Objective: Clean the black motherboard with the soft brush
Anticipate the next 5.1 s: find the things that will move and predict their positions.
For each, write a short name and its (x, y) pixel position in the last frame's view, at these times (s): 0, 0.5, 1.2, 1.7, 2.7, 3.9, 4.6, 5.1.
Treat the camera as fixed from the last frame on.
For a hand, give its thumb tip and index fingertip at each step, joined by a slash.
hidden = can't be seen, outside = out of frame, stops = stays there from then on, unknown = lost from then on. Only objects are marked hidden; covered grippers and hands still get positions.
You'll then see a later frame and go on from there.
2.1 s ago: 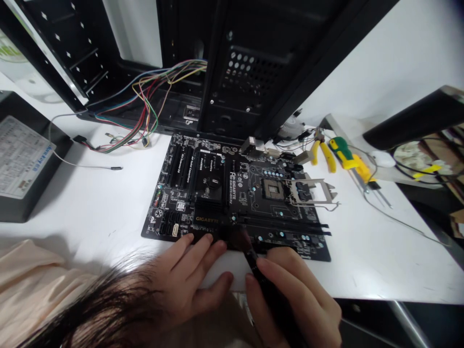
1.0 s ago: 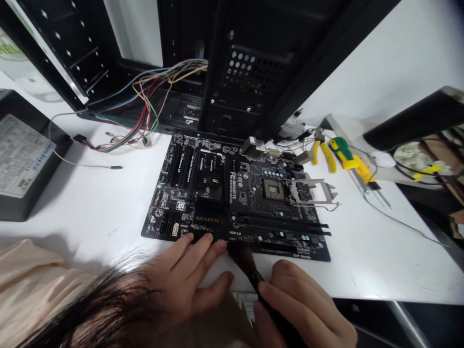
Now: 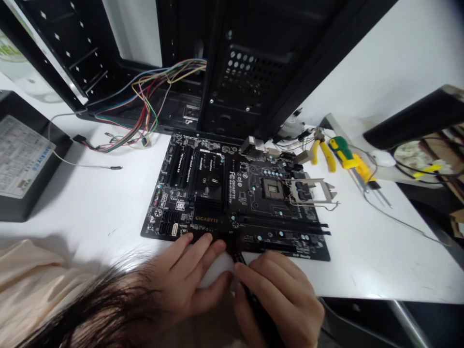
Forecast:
black-handled soft brush: (254, 298) (276, 290) (259, 285) (256, 284) (256, 286) (279, 290) (257, 286) (256, 293)
right hand: (244, 279)/(233, 275) (266, 294)/(263, 272) (245, 268)/(241, 260) (242, 261)/(238, 256) (245, 264)/(238, 261) (269, 291)/(265, 268) (248, 267)/(242, 263) (249, 279)/(240, 276)

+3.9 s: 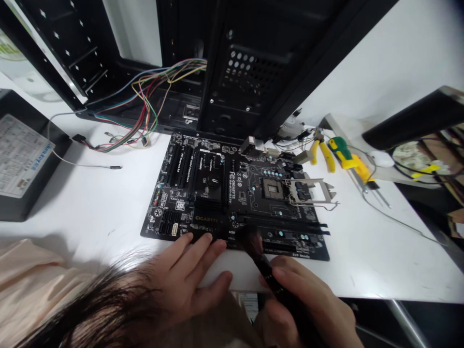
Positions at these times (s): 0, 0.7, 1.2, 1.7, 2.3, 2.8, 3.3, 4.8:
black-handled soft brush: (279, 290) (257, 286) (257, 293) (283, 288) (268, 287) (258, 296) (261, 290) (411, 164)
left hand: (212, 279)/(230, 271) (213, 278)/(229, 269) (213, 279)/(228, 270) (211, 277)/(231, 271) (213, 280)/(230, 270) (212, 280)/(228, 271) (213, 279)/(229, 269) (202, 275)/(222, 265)
right hand: (269, 290)/(266, 268) (248, 267)/(242, 262) (249, 279)/(240, 276) (270, 294)/(274, 270) (252, 265)/(253, 264) (251, 279)/(242, 286) (252, 275)/(248, 276) (322, 162)/(322, 178)

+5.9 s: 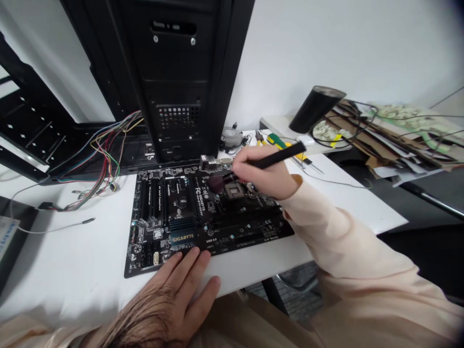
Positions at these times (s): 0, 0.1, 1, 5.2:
black-handled soft brush: (257, 165) (241, 178) (252, 199) (248, 157)
right hand: (230, 167)/(236, 176) (222, 179)/(227, 185) (222, 216)/(246, 224) (239, 160)/(245, 168)

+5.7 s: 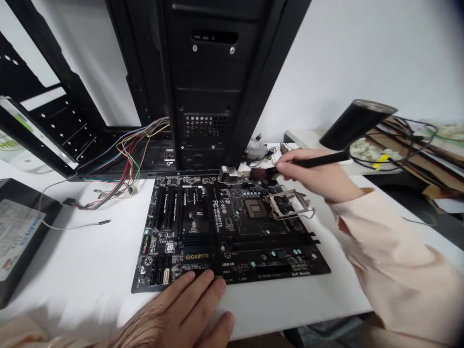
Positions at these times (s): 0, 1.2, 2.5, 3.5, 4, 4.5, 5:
black-handled soft brush: (297, 165) (298, 172) (308, 162) (257, 190) (252, 204) (263, 204) (250, 204)
right hand: (276, 163)/(278, 168) (279, 175)/(284, 180) (290, 166)/(296, 172) (241, 192)/(237, 185) (237, 203)/(232, 201) (247, 203)/(244, 210) (238, 204)/(231, 203)

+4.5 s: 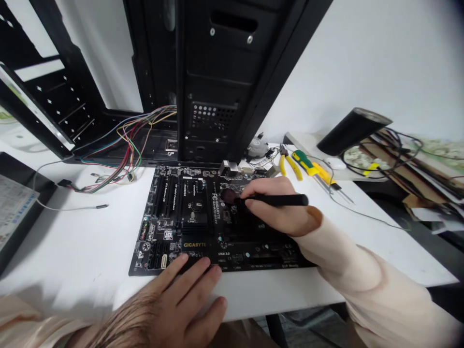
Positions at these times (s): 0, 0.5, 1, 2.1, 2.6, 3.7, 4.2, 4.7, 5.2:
black-handled soft brush: (264, 199) (251, 199) (266, 200) (253, 203) (271, 191) (263, 192) (249, 196) (254, 200) (272, 200)
right hand: (247, 198)/(244, 204) (239, 198)/(232, 197) (248, 201)/(246, 206) (239, 200)/(234, 200) (257, 185)/(250, 184) (248, 188)/(246, 182) (237, 196)/(232, 190) (239, 197)/(234, 197) (249, 194)/(249, 204)

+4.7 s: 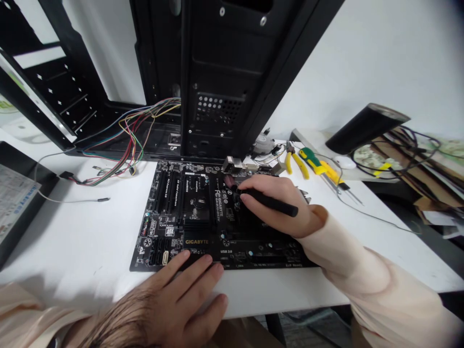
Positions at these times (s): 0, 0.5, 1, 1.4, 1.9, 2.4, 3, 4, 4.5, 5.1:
black-handled soft brush: (260, 197) (278, 198) (280, 187) (268, 179) (268, 178) (266, 185) (266, 186) (260, 188) (259, 203) (275, 203)
right hand: (244, 194)/(238, 194) (254, 192)/(253, 202) (258, 184)/(258, 182) (250, 178)/(250, 184) (253, 175)/(253, 180) (250, 182)/(250, 189) (249, 185)/(249, 191) (245, 189)/(241, 181) (248, 204)/(245, 203) (260, 202)/(259, 204)

